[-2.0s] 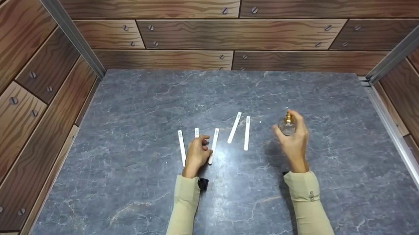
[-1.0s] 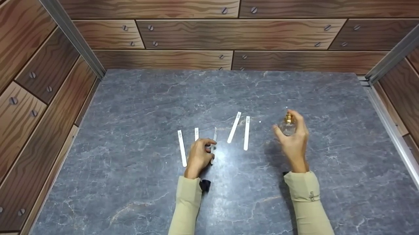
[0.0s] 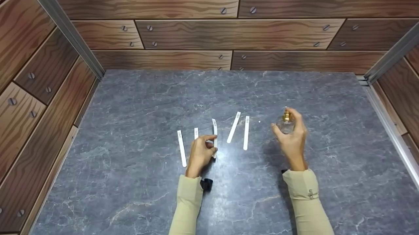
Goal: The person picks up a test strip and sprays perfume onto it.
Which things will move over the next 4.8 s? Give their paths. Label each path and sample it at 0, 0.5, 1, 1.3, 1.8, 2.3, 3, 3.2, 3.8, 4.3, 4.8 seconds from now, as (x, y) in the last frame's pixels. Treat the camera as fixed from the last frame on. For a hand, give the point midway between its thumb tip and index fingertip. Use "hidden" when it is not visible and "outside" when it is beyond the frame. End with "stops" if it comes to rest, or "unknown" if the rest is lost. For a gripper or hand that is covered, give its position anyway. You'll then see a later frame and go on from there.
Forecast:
glass perfume bottle with gold sprayer: (286, 124) (285, 125) (284, 127) (283, 127) (281, 127) (279, 127) (278, 129) (281, 128) (282, 127) stops
white paper test strip: (215, 138) (218, 137) (222, 135) (225, 133) (228, 132) (231, 132) (234, 132) (233, 132) (232, 131) (228, 129) (226, 126)
left hand: (222, 145) (225, 143) (228, 144) (230, 144) (233, 144) (236, 144) (238, 145) (237, 145) (237, 144) (233, 142) (230, 138)
right hand: (283, 120) (282, 121) (281, 123) (281, 123) (278, 123) (277, 124) (275, 125) (277, 124) (280, 124) stops

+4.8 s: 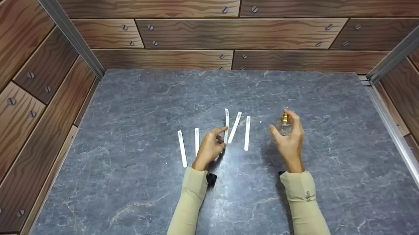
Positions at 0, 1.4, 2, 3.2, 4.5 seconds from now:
left hand: (231, 138) (229, 132) (227, 132) (217, 132) (206, 141)

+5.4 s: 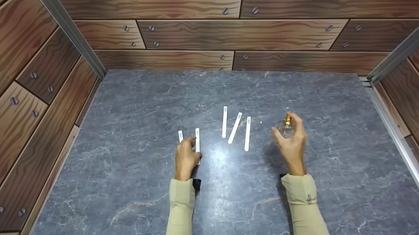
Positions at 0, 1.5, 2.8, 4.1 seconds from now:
white paper test strip: (198, 146) (202, 140) (221, 131) (229, 128)
left hand: (204, 149) (208, 147) (225, 142) (231, 142)

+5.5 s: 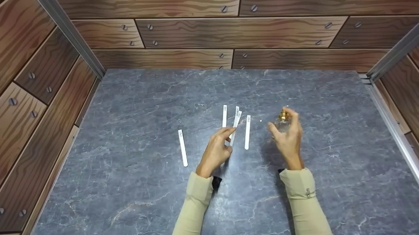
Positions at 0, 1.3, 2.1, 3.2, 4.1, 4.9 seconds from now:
white paper test strip: (234, 126) (225, 121) (218, 118) (215, 120) (213, 118) (211, 119)
left hand: (236, 140) (229, 135) (223, 131) (221, 130) (220, 128) (213, 129)

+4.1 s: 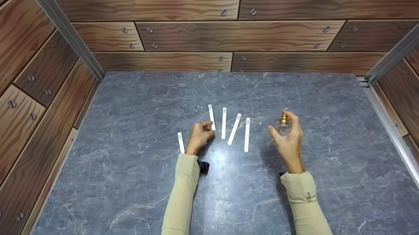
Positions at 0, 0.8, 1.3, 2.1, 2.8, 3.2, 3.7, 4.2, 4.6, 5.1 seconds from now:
white paper test strip: (181, 146) (181, 146) (181, 146) (181, 146) (181, 146) (185, 151) (185, 153) (187, 148) (187, 144) (192, 141)
left hand: (219, 131) (213, 131) (207, 131) (195, 137) (188, 145) (188, 150) (189, 151) (191, 152) (193, 149) (196, 145)

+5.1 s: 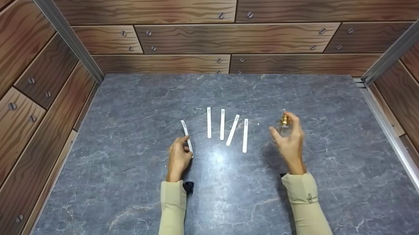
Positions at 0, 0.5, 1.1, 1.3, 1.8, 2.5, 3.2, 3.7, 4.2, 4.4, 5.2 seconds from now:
glass perfume bottle with gold sprayer: (284, 128) (282, 127) (280, 127) (280, 127) (279, 128) (277, 127) (272, 127) stops
white paper test strip: (189, 138) (192, 134) (194, 130) (196, 130) (203, 132) (212, 130) (217, 129) (223, 127) (225, 126) (224, 125) (216, 125)
left hand: (195, 146) (200, 144) (204, 142) (205, 143) (212, 143) (220, 142) (225, 142) (229, 143) (232, 144) (231, 144) (227, 142)
right hand: (281, 124) (279, 123) (277, 123) (277, 123) (276, 124) (274, 124) (269, 124) stops

